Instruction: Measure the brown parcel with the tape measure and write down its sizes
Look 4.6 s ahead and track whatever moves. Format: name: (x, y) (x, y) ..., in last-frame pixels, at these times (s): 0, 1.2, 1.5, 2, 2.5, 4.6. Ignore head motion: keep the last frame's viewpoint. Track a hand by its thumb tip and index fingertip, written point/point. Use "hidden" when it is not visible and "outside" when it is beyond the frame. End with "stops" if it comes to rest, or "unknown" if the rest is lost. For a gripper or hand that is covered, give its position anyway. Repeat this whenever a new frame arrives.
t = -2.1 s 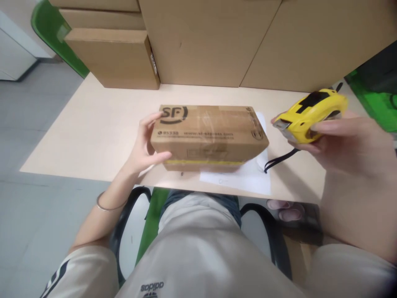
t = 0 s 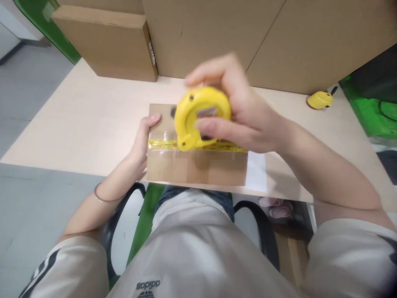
yellow tape measure: (202, 118) (197, 134) stops
black pen: hidden (266, 127) (266, 124) (268, 122) (266, 123) (238, 117)
right hand: (192, 121)/(178, 92) (230, 134)/(240, 131) (230, 136)/(241, 132) (229, 137)/(242, 133) (229, 133)/(241, 132) (237, 127)/(247, 135)

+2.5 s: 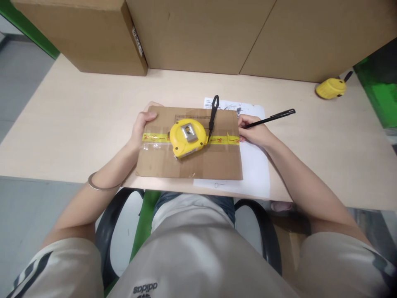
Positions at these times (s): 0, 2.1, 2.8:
yellow tape measure: (188, 137) (188, 137) (180, 129)
black pen: (268, 119) (237, 113) hidden
left hand: (156, 112)/(160, 114) (157, 113)/(156, 93) (125, 109)/(165, 117)
right hand: (227, 132)/(240, 130) (235, 124)/(247, 132) (167, 155)/(167, 110)

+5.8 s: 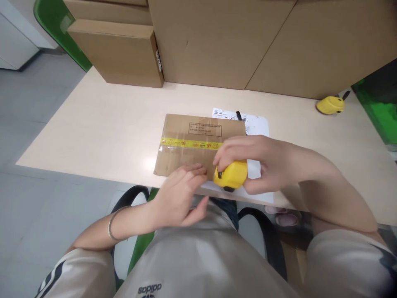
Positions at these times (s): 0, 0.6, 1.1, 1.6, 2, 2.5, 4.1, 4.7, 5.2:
brown parcel with yellow tape: (201, 147) (200, 143) (215, 142) (216, 143) (217, 142) (216, 147) (208, 145) stops
yellow tape measure: (231, 175) (279, 139) (308, 84) (207, 115) (310, 128) (185, 116) (214, 136) stops
black pen: (239, 118) (239, 118) (239, 118) (239, 118) (239, 118) hidden (274, 114) (284, 132) (280, 135)
left hand: (204, 197)/(213, 175) (155, 115)/(180, 122) (172, 174)/(168, 117) (170, 174)/(162, 123) (169, 174)/(172, 125) (173, 172)/(162, 109) (180, 118)/(187, 120) (180, 119)/(188, 116) (180, 115)/(189, 116)
right hand: (244, 177)/(228, 174) (283, 147)/(273, 151) (284, 93)/(288, 86) (195, 134)/(210, 118) (300, 143)/(304, 125) (178, 136)/(189, 117) (248, 134)/(254, 140) (243, 147)/(256, 145) (243, 149)/(255, 148)

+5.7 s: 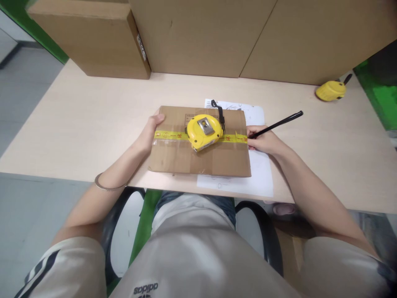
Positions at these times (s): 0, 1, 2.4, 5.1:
yellow tape measure: (205, 132) (205, 132) (205, 130) (224, 85)
black pen: (276, 125) (278, 123) hidden (236, 107)
left hand: (166, 111)/(177, 111) (166, 112)/(175, 112) (148, 108)/(176, 116) (215, 193)/(223, 174)
right hand: (235, 143)/(249, 141) (238, 142)/(251, 141) (209, 137)/(197, 109) (221, 90)/(207, 81)

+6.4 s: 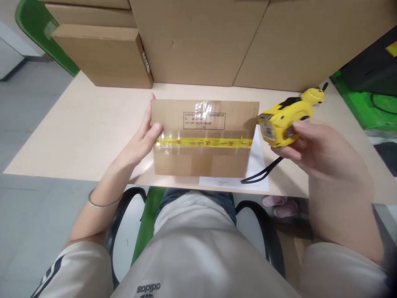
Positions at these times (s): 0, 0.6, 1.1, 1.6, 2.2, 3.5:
brown parcel with yellow tape: (204, 139) (210, 144) (211, 139) (211, 139) (197, 142) (196, 140)
yellow tape measure: (285, 121) (186, 99) (288, 118) (244, 130) (205, 141) (205, 141)
black pen: (230, 111) (230, 111) (230, 111) hidden hidden (265, 118)
left hand: (159, 130)/(168, 108) (173, 169)/(148, 108) (173, 169)/(166, 126) (172, 165)/(146, 100) (167, 115)/(177, 124) (168, 114)/(173, 116)
right hand: (279, 123)/(274, 128) (178, 121)/(184, 101) (271, 136)/(272, 121) unknown

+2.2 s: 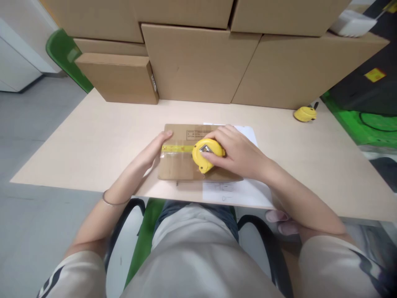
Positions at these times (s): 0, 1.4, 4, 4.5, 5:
yellow tape measure: (208, 154) (207, 154) (207, 154) (170, 132) (258, 138)
black pen: hidden (263, 133) hidden (232, 127) (232, 127)
left hand: (173, 130)/(181, 137) (173, 128)/(177, 129) (149, 127)/(174, 134) (145, 125)/(175, 134) (170, 139)/(174, 135)
right hand: (199, 156)/(204, 147) (234, 146)/(244, 146) (216, 148)/(210, 134) (171, 146)/(165, 124) (246, 151)/(250, 134)

